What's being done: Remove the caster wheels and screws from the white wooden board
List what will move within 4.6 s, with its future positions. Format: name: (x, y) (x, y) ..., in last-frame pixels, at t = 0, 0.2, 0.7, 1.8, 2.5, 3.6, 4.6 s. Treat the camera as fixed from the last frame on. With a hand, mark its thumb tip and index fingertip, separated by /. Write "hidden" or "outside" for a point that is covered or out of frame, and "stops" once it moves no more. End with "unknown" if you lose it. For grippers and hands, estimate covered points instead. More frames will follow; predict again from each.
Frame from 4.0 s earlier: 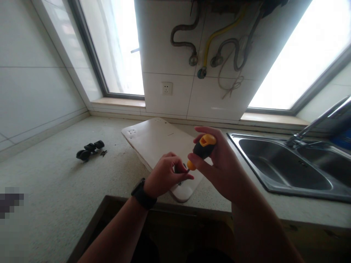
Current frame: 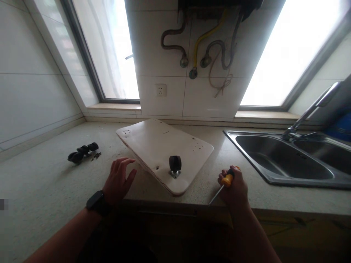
orange and black screwdriver: (227, 182) (225, 179) (218, 163) (169, 148) (158, 146) (155, 148) (159, 147)
black caster wheel: (175, 164) (175, 164) (175, 164) (157, 169) (156, 166) (157, 169) (157, 169)
left hand: (134, 170)/(134, 162) (158, 181)/(157, 167) (180, 197)/(172, 162) (158, 201)/(160, 155) (160, 176)/(164, 154) (168, 162)/(160, 165) (167, 161)/(167, 163)
right hand: (232, 164)/(230, 167) (238, 164)/(233, 161) (231, 145)/(241, 149) (169, 133)/(180, 120) (147, 133)/(165, 121) (156, 140)/(143, 117) (153, 137)/(153, 112)

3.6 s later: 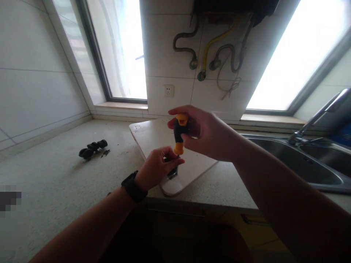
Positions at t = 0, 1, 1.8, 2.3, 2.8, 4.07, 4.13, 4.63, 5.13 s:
small dark screw: hidden hidden hidden (176, 174) (176, 174) (168, 175) (168, 176) (169, 175) hidden
left hand: (184, 160)/(176, 163) (183, 160)/(183, 161) (187, 161)/(175, 161) (140, 161)/(138, 166) (155, 186)/(161, 206) (167, 222)/(163, 231) (167, 222)/(163, 232) (166, 224)/(163, 233) (163, 231)/(164, 236)
right hand: (180, 137)/(168, 115) (177, 134)/(175, 110) (174, 136)/(175, 117) (180, 136)/(180, 113) (177, 115)/(181, 121) (176, 139)/(180, 132) (174, 134)/(185, 132) (173, 138)/(184, 133) unknown

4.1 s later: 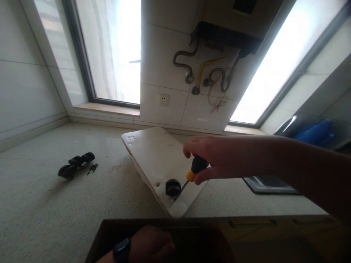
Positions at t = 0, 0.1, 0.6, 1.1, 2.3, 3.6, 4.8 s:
orange and black screwdriver: (191, 175) (193, 173) (194, 174) hidden (197, 171) (197, 171) (220, 177)
small dark screw: (175, 199) (175, 199) (175, 198) hidden (175, 198) (175, 199) (182, 191)
left hand: (172, 245)/(168, 255) (172, 246)/(167, 256) (170, 247)/(167, 257) (168, 255)/(168, 259) (166, 256)/(168, 260) (166, 259)/(168, 260) (167, 256)/(168, 258)
right hand: (195, 174)/(194, 163) (191, 167)/(197, 162) (191, 173)/(195, 161) unknown

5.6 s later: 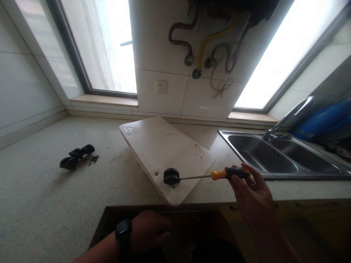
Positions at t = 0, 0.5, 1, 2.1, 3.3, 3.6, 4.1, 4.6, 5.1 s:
orange and black screwdriver: (219, 175) (221, 174) (222, 187) (227, 174) (228, 173) (224, 175) (222, 173) (212, 157) (177, 155)
black caster wheel: (172, 177) (172, 177) (172, 177) (172, 177) (172, 177) (172, 177) (171, 176) (179, 177) (179, 177)
small dark screw: (179, 179) (179, 177) (180, 202) (94, 158) hidden hidden hidden hidden hidden
left hand: (167, 236)/(168, 237) (167, 235)/(168, 237) (176, 226)/(179, 226) (97, 156)/(96, 157) (107, 161)/(112, 159) (154, 185)/(162, 182) (163, 180)/(164, 179) (168, 169)/(170, 170) (145, 174)/(147, 186)
right hand: (234, 176)/(242, 165) (238, 174)/(247, 165) (238, 180)/(239, 171) (241, 173)/(248, 164) (243, 172)/(249, 166) (242, 172)/(245, 166) (239, 169)/(243, 161) (228, 152)/(238, 134) (180, 152)/(170, 129)

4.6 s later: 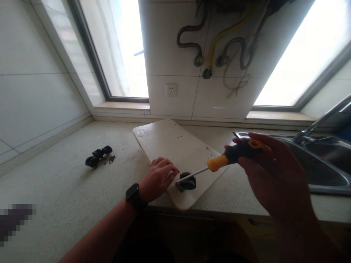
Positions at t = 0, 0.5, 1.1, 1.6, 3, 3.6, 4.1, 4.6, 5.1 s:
orange and black screwdriver: (219, 162) (181, 159) (180, 157) (177, 156) (175, 159) (177, 158) (179, 160) (177, 158) (177, 162)
left hand: (175, 172)/(178, 174) (154, 176)/(156, 187) (161, 182)/(165, 200) (162, 183)/(165, 200) (162, 183)/(164, 200) (162, 183)/(164, 200) (162, 184)/(164, 201) (161, 184)/(163, 200) (166, 175)/(169, 174)
right hand: (237, 158)/(249, 138) (185, 156)/(173, 133) (189, 152)/(179, 130) (187, 147)/(173, 133) (171, 153)/(172, 132) (169, 149)/(174, 134) (175, 152)/(176, 138) (178, 151)/(175, 135) (183, 152)/(174, 132)

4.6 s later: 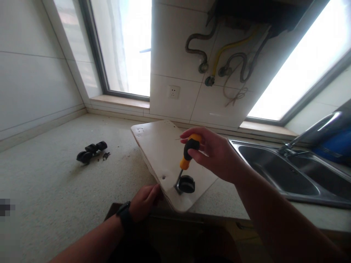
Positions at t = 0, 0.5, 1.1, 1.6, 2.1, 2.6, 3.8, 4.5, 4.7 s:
small dark screw: (176, 186) (179, 191) (181, 192) stops
left hand: (160, 185)/(159, 202) (167, 177)/(170, 176) (182, 176)/(184, 176) (184, 178)/(180, 179) (186, 180)/(181, 174) (186, 177)/(186, 177) (188, 175)/(190, 175) (189, 175)/(175, 175) (189, 175)/(179, 169)
right hand: (186, 154)/(185, 139) (192, 156)/(185, 135) (185, 155)/(182, 133) (180, 156)/(181, 137) (182, 159)/(183, 137) (182, 157)/(182, 137) (181, 155)/(182, 137) (179, 159)/(180, 135) (185, 160)/(182, 135)

